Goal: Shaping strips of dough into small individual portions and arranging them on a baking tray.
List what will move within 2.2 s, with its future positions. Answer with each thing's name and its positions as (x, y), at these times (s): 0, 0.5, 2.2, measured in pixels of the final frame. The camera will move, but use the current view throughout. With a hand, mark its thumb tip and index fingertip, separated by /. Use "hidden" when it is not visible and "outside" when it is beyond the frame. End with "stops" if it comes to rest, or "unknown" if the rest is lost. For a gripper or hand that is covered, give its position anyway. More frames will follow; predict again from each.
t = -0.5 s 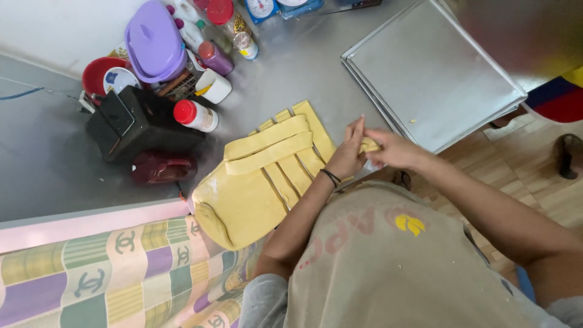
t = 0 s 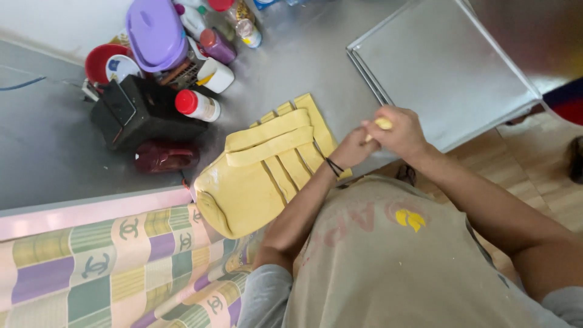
left hand: (374, 142)/(378, 139) (374, 136)/(362, 106) (365, 143)/(352, 108)
right hand: (364, 122)/(373, 117) (444, 34)/(445, 19) (364, 132)/(360, 132)

